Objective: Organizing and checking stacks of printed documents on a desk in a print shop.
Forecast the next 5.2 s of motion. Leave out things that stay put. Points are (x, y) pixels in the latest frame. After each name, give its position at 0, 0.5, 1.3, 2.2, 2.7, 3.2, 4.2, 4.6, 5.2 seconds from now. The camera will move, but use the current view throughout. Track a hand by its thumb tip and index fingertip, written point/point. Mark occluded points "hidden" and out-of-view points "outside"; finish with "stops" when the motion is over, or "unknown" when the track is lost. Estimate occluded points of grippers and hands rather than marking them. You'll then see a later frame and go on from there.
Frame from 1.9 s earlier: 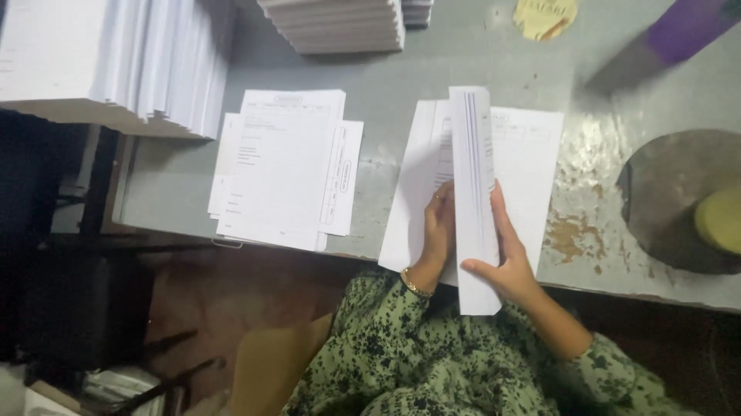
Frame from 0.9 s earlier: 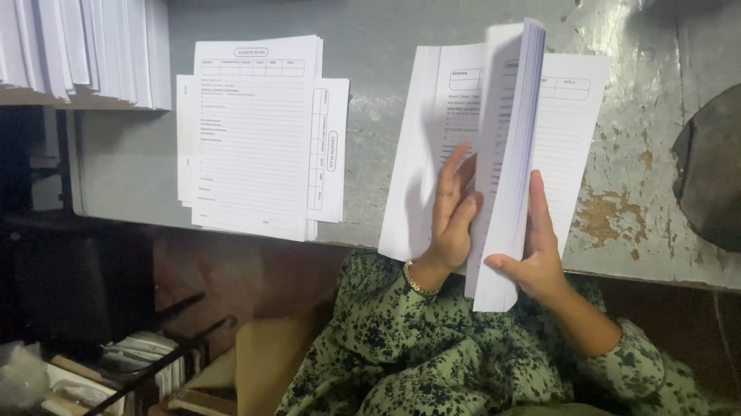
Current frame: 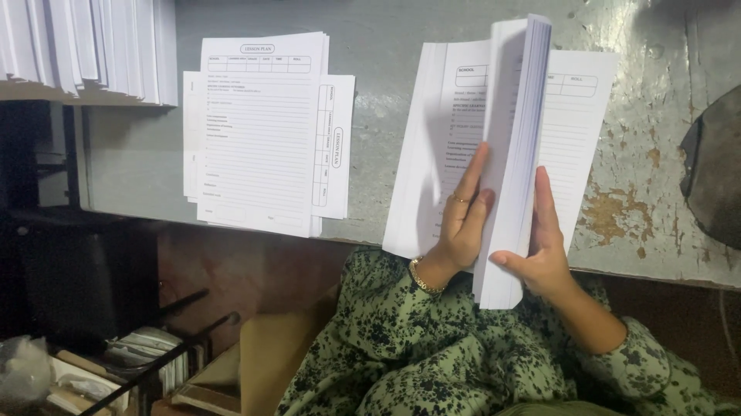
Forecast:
left hand: (487, 197)/(498, 152) (496, 214)/(511, 160) (497, 208)/(509, 159) (493, 201)/(502, 152) (501, 205)/(508, 153) (500, 208)/(506, 154) (504, 207)/(508, 156) (489, 200)/(498, 162) (496, 201)/(505, 160)

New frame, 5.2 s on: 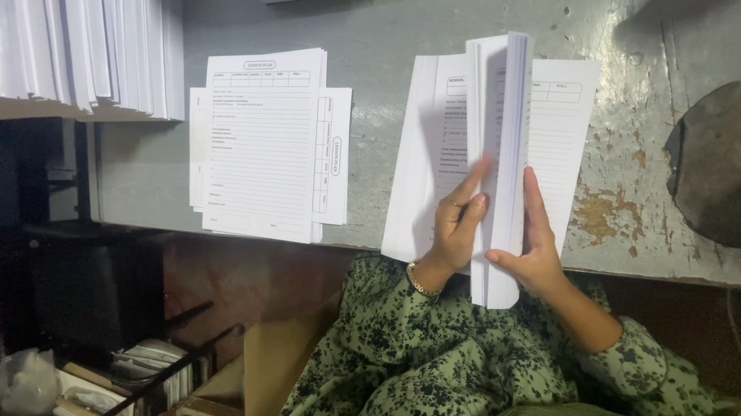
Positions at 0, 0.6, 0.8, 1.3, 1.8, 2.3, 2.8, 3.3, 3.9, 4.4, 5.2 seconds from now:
left hand: (487, 204)/(495, 164) (491, 204)/(493, 159) (485, 202)/(494, 164) (490, 200)/(490, 156) (495, 205)/(497, 156) (485, 197)/(492, 155) (490, 198)/(487, 150) (494, 202)/(493, 153) (493, 199)/(488, 149) (489, 195)/(498, 159) (491, 198)/(488, 155)

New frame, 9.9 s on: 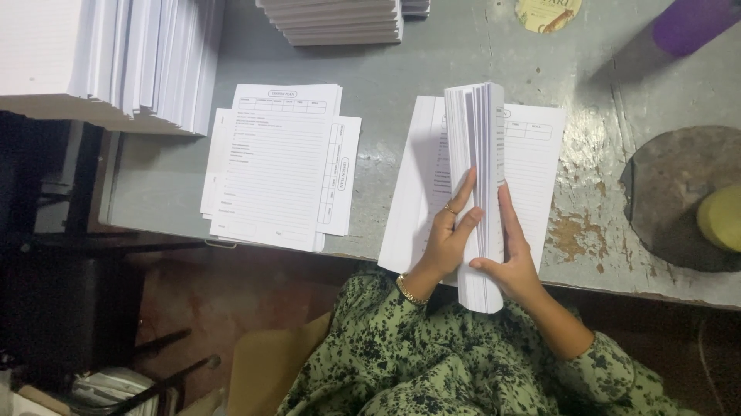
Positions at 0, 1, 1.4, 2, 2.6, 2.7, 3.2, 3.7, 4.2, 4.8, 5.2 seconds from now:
sheaf of printed lesson plan forms: (477, 198) (477, 198) (477, 199) (477, 198) (477, 198) (477, 198) (476, 199) (477, 198) (474, 205) (465, 209) (471, 204)
left hand: (481, 210)/(475, 171) (480, 208)/(477, 171) (484, 210)/(481, 175) (484, 210)/(481, 174) (482, 208)/(474, 168) (482, 209)/(473, 167) (484, 209)/(483, 175) (485, 208)/(481, 173) (475, 208)/(475, 173) (467, 210)/(471, 178) (465, 207)/(472, 179)
right hand: (466, 261)/(509, 185) (463, 260)/(507, 184) (462, 260)/(504, 185) (460, 262)/(501, 185) (463, 261)/(505, 183) (463, 261)/(505, 184) (461, 265)/(501, 185) (466, 262)/(509, 184) (538, 249)/(537, 252) (519, 274)/(528, 267) (528, 227)/(520, 206)

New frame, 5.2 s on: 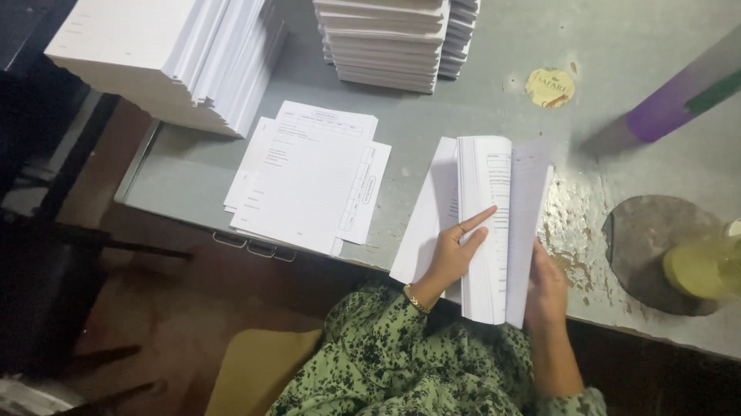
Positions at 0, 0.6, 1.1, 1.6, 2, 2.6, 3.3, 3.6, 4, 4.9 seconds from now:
sheaf of printed lesson plan forms: (489, 229) (490, 216) (491, 215) (492, 212) (491, 213) (492, 213) (492, 212) (495, 217) (489, 227) (461, 283)
left hand: (486, 228)/(495, 205) (501, 237)/(493, 206) (502, 238)/(494, 206) (500, 229)/(493, 195) (502, 232)/(502, 205) (502, 230)/(496, 199) (506, 231)/(500, 203) (502, 226)/(494, 193) (493, 235)/(461, 184) (398, 304)/(409, 285)
right hand: (535, 256)/(526, 239) (493, 248)/(515, 213) (498, 249)/(518, 212) unknown

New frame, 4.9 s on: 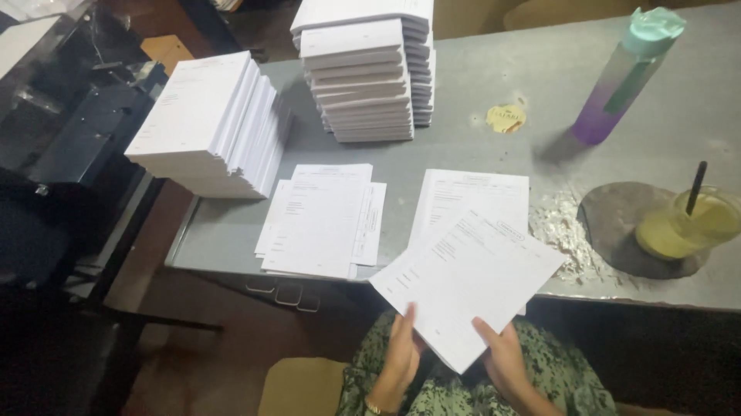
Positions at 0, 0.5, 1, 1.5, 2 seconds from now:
sheaf of printed lesson plan forms: (468, 283) (478, 229) (489, 250) (483, 238) (473, 232)
left hand: (415, 308)/(424, 295) (404, 270)/(398, 252) (414, 255)/(415, 242) (406, 246)/(407, 235) (413, 241)/(406, 245)
right hand: (480, 319)/(483, 303) (540, 263)/(551, 243) (540, 245)/(550, 236) (532, 247)/(538, 240) (538, 247)/(536, 231)

